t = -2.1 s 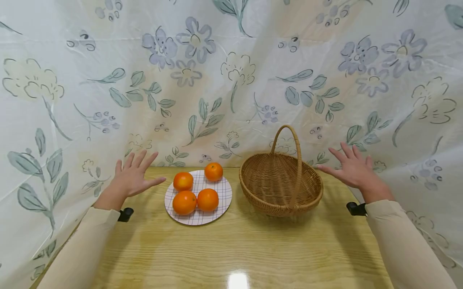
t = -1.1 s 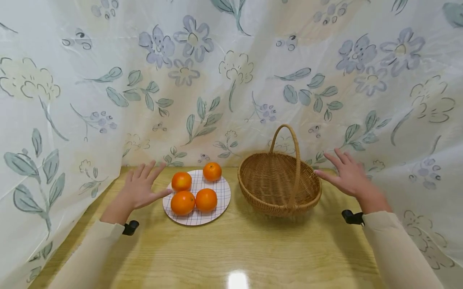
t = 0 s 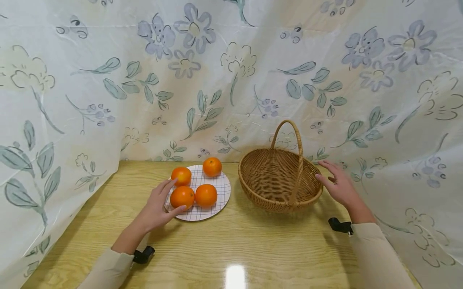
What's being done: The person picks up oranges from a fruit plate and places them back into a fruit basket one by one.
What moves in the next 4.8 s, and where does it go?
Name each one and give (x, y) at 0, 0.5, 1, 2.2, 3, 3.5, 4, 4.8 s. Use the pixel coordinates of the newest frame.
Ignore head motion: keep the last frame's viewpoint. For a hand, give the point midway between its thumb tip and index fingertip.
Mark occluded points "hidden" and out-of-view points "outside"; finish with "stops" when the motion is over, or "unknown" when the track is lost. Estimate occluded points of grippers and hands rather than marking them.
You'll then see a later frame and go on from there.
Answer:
orange: (182, 197) (182, 197) (184, 197) (181, 196) (187, 186) (198, 178) (208, 174) (243, 161)
left hand: (182, 195) (185, 196) (186, 194) (183, 195) (191, 185) (202, 176) (215, 169) (250, 156)
right hand: (320, 168) (319, 169) (317, 169) (320, 175) (320, 175) (320, 176) (321, 179) (318, 175)

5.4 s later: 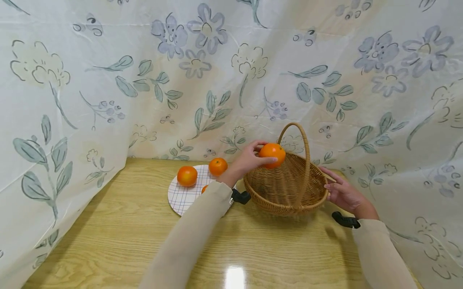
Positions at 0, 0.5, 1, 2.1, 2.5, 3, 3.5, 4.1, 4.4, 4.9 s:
orange: (272, 156) (282, 155) (285, 160) (279, 171) (284, 187) stops
left hand: (275, 152) (285, 152) (288, 158) (283, 170) (284, 169) (288, 166) (278, 164) (252, 162) (239, 168) (221, 180)

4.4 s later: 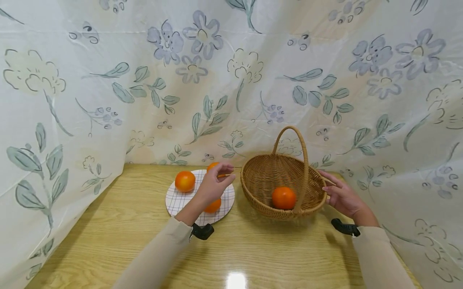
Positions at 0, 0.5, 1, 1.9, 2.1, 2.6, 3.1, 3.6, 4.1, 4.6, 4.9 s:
orange: (213, 204) (213, 204) (213, 204) (212, 195) (212, 195) (210, 199) (210, 197) (212, 194) (216, 187) (225, 178) (229, 172)
left hand: (237, 172) (219, 184) (214, 193) (215, 196) (215, 196) (214, 198) (215, 197) (216, 193) (220, 187) (229, 177) (234, 172)

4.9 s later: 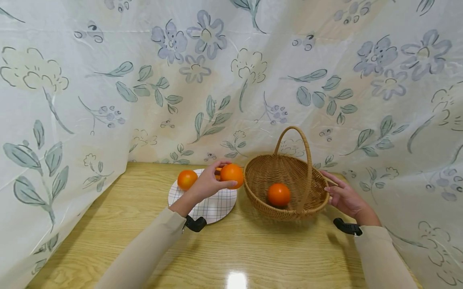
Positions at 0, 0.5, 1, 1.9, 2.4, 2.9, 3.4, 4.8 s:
orange: (232, 176) (241, 170) (249, 164) (266, 157) (270, 153) (272, 154) (275, 163) (290, 191)
left hand: (236, 173) (244, 166) (253, 159) (268, 151) (272, 148) (274, 149) (279, 159) (286, 163)

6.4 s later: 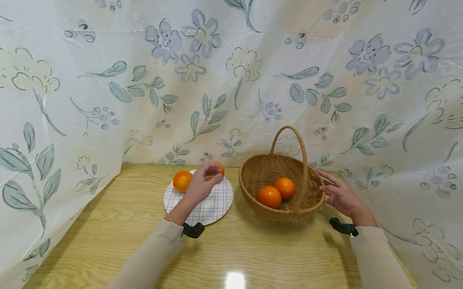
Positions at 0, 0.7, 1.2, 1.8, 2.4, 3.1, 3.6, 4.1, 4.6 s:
orange with a yellowish patch: (182, 181) (182, 181) (182, 181) (185, 180) (184, 180) (186, 179) (188, 179) (191, 180) (193, 180)
left hand: (222, 172) (192, 168) (186, 170) (187, 173) (186, 177) (188, 176) (190, 176) (193, 176) (195, 178)

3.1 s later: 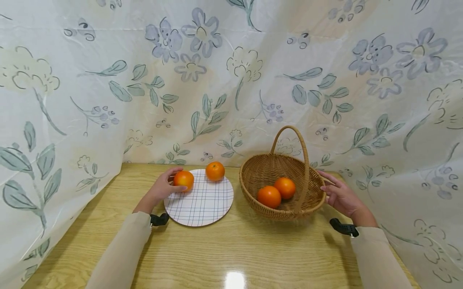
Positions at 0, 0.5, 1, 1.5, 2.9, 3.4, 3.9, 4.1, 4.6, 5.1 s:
orange with a yellowish patch: (184, 181) (186, 181) (189, 182) (190, 183) (207, 182) (212, 180) (214, 177) (218, 177) (225, 172) (234, 168)
left hand: (186, 178) (187, 178) (190, 178) (193, 180) (210, 179) (215, 177) (219, 175) (221, 173) (229, 169) (237, 166)

